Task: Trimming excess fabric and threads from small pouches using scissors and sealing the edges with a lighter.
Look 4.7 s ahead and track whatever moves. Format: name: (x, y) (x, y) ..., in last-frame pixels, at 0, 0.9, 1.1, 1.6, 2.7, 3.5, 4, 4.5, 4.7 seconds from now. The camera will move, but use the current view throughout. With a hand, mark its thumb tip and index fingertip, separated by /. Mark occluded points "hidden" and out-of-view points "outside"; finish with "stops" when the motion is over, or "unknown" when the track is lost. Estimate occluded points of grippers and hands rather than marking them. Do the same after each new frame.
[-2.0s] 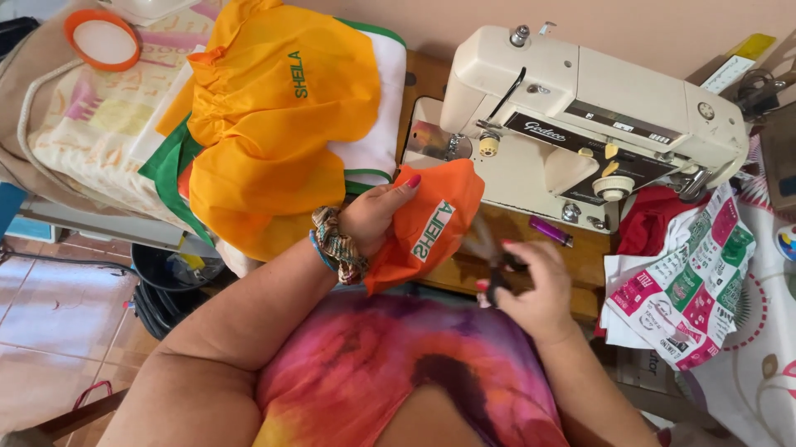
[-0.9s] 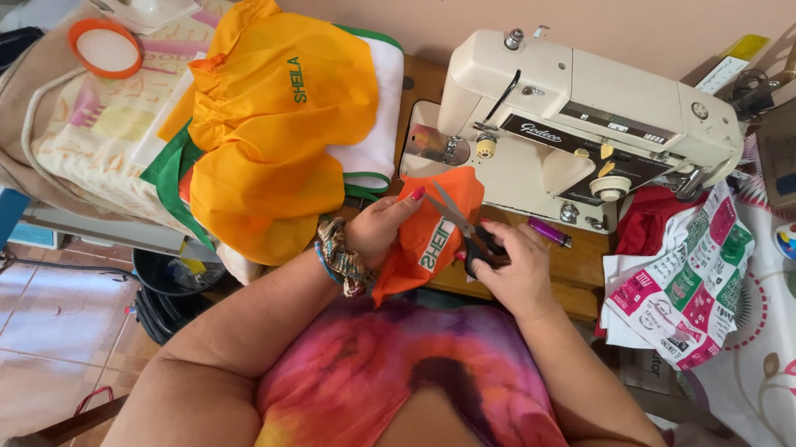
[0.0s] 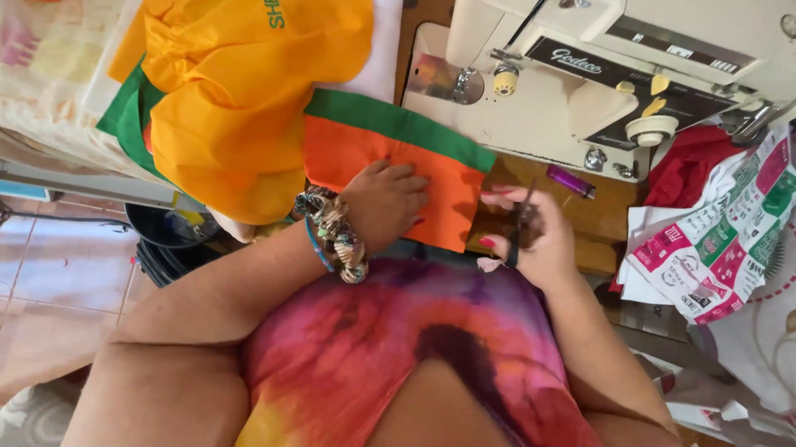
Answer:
orange fabric pouch with green trim: (396, 164) (401, 166) (395, 166) (413, 161) (406, 151) stops
black-handled scissors: (521, 223) (491, 208) (491, 205) (526, 180) (514, 149) stops
left hand: (428, 217)/(436, 191) (355, 215)/(364, 215) (376, 198)/(376, 181) (421, 178)/(421, 180) (447, 169)/(433, 153) (440, 167)/(431, 156) (437, 168)/(429, 156) (441, 165)/(430, 152) (444, 163)/(421, 147)
right hand: (475, 234)/(505, 192) (467, 224)/(488, 178) (464, 223)/(485, 180) (515, 211)/(554, 179) (454, 172)/(460, 170) (448, 182)/(460, 171) (478, 158)/(485, 160) (464, 161)/(466, 159) (547, 157)/(551, 149)

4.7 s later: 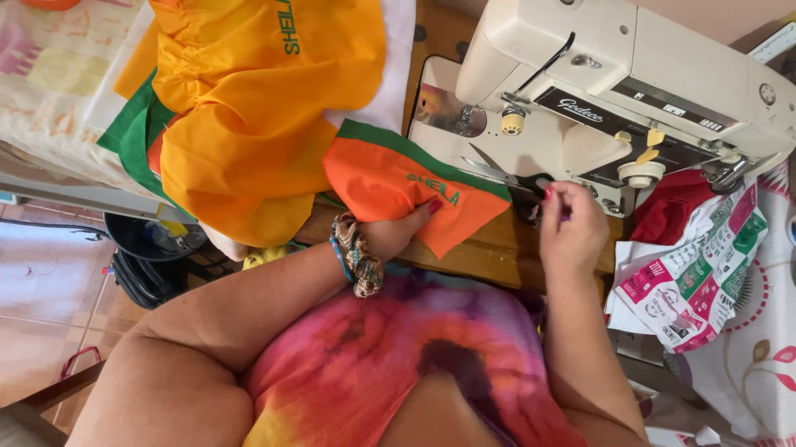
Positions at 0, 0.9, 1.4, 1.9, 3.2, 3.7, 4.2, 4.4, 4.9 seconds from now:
orange fabric pouch with green trim: (417, 184) (408, 176) (370, 159) (371, 169) (368, 174) (369, 173) (371, 176) (373, 170) (382, 161)
purple lighter: (570, 220) (578, 229) (428, 317) (475, 223) (446, 184) (444, 182) (448, 184) (454, 189) (462, 202)
left hand: (453, 197)/(429, 179) (452, 193)/(417, 166) (422, 176)/(386, 138) (430, 174)/(407, 163) (416, 166)/(394, 155) (418, 168)/(394, 154) (415, 169)/(391, 154) (417, 170)/(397, 151) (403, 169)/(406, 151)
right hand: (548, 195)/(552, 188) (572, 230)/(583, 216) (413, 329)/(402, 316) (480, 194)/(449, 219) (447, 153)/(440, 174) (442, 153)/(436, 176) (447, 144)/(438, 176) (448, 154)/(442, 176) (420, 204)/(438, 197)

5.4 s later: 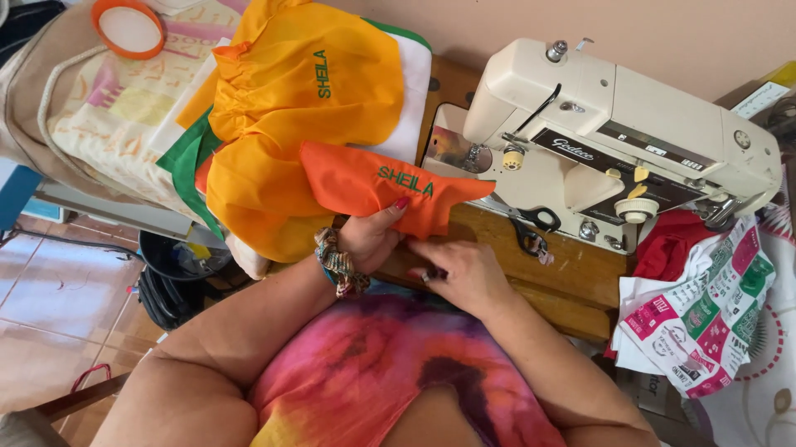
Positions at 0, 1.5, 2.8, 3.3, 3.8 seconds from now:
orange fabric pouch with green trim: (391, 187) (395, 201) (393, 203) (405, 188) (413, 189)
purple lighter: (437, 272) (481, 253) (483, 201) (454, 222) (444, 228)
left hand: (408, 197)/(413, 183) (412, 210)/(414, 192) (399, 215)/(396, 186) (397, 202)/(385, 183) (415, 205)/(414, 191)
right hand: (414, 268)/(414, 247) (447, 246)/(445, 236) (459, 195)/(451, 172) (449, 214)/(448, 206) (443, 195)/(424, 223)

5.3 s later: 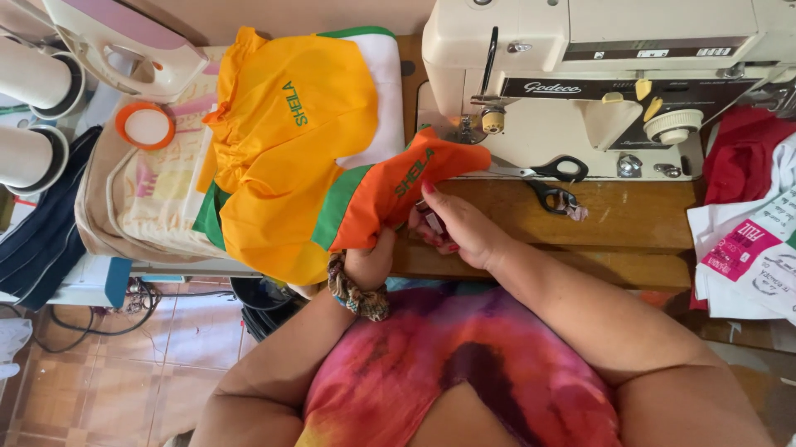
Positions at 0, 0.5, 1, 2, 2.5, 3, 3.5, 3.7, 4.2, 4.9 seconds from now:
orange fabric pouch with green trim: (398, 186) (397, 187) (398, 183) (408, 187) (413, 195) (410, 197) (420, 190) (418, 190) (417, 192) (408, 197)
black-handled scissors: (532, 175) (532, 175) (532, 175) (532, 175) (536, 211) (557, 231) (455, 244) (449, 243) (456, 242) (505, 230)
purple lighter: (434, 222) (423, 219) (435, 218) (541, 146) (542, 125) stops
left hand: (396, 212)/(388, 210) (405, 205)/(400, 205) (397, 222)/(396, 223) (413, 200)/(397, 182) (410, 188)/(381, 174) (409, 198)/(401, 183) (424, 177)/(395, 176) (424, 182)/(400, 175) (416, 194)/(399, 184) (414, 206)/(401, 193)
right hand: (423, 187)/(412, 223) (418, 198)/(412, 221) (423, 190)/(420, 215) (547, 161)/(546, 131) (572, 229)/(552, 199) (584, 252)/(573, 217) (454, 278)/(448, 270) (443, 277)/(441, 272) (445, 279)/(445, 269) (471, 271)/(489, 238)

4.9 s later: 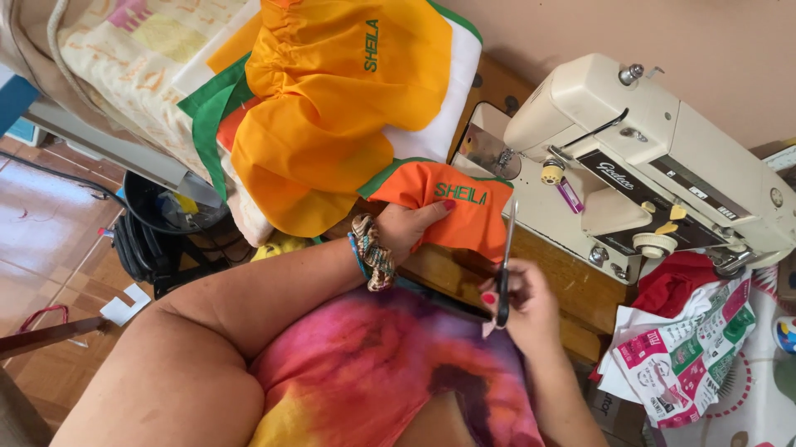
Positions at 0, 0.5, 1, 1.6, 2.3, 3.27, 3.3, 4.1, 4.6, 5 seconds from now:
orange fabric pouch with green trim: (448, 199) (430, 190) (387, 171) (403, 186) (401, 182) (411, 181) (411, 180) (444, 198) (427, 193) (430, 195)
black-handled scissors: (505, 266) (557, 257) stops
purple lighter: (570, 196) (565, 194) (566, 206) (461, 222) (456, 213) (463, 213) (466, 215) (481, 218) (454, 232) (454, 230)
left hand: (456, 211)/(436, 190) (451, 197)/(429, 170) (430, 170)/(401, 140) (432, 191)/(396, 168) (378, 230)/(354, 214) (431, 220)/(411, 219) (431, 221)/(411, 220) (441, 214)/(434, 237) (435, 227)/(431, 236) (447, 236)/(445, 224)
right hand: (478, 292)/(500, 269) (572, 219)/(579, 194) (561, 221)/(566, 198) (474, 200)/(446, 208) (461, 192)/(446, 213) (476, 193)/(443, 210) (482, 193)/(445, 208) (447, 213)/(474, 215) (461, 211)/(442, 236) (468, 206)/(435, 228)

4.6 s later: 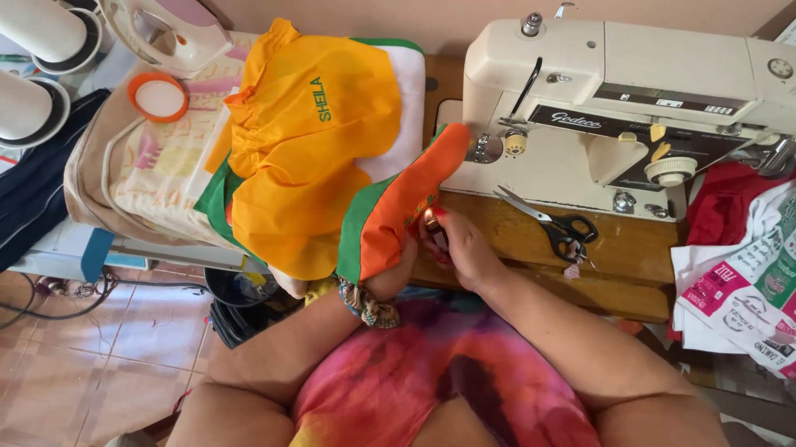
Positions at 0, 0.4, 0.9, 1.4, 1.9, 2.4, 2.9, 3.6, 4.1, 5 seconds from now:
orange fabric pouch with green trim: (398, 205) (399, 206) (415, 213) (410, 219) (416, 232) (420, 222) (424, 218) (432, 225) (424, 223) (426, 220)
purple lighter: (435, 231) (433, 230) (446, 219) (549, 186) (551, 189) (551, 189) (551, 189) (551, 189) (547, 181) (452, 260)
left hand: (417, 232)/(417, 243) (428, 237)/(424, 227) (438, 245)/(428, 211) (400, 243)/(400, 207) (400, 264)/(402, 247) (361, 219)/(352, 204) (363, 212)/(352, 190) (413, 240)/(403, 232) (416, 230)/(410, 229) (416, 223)/(414, 223)
right hand: (435, 210)/(427, 239) (436, 204)/(417, 233) (419, 214)/(434, 235) (540, 198)/(552, 175) (472, 215)/(471, 205) (477, 226)/(482, 197) (481, 219)/(489, 187) (481, 201)/(490, 162) (553, 187)/(553, 170) (448, 248)/(432, 224)

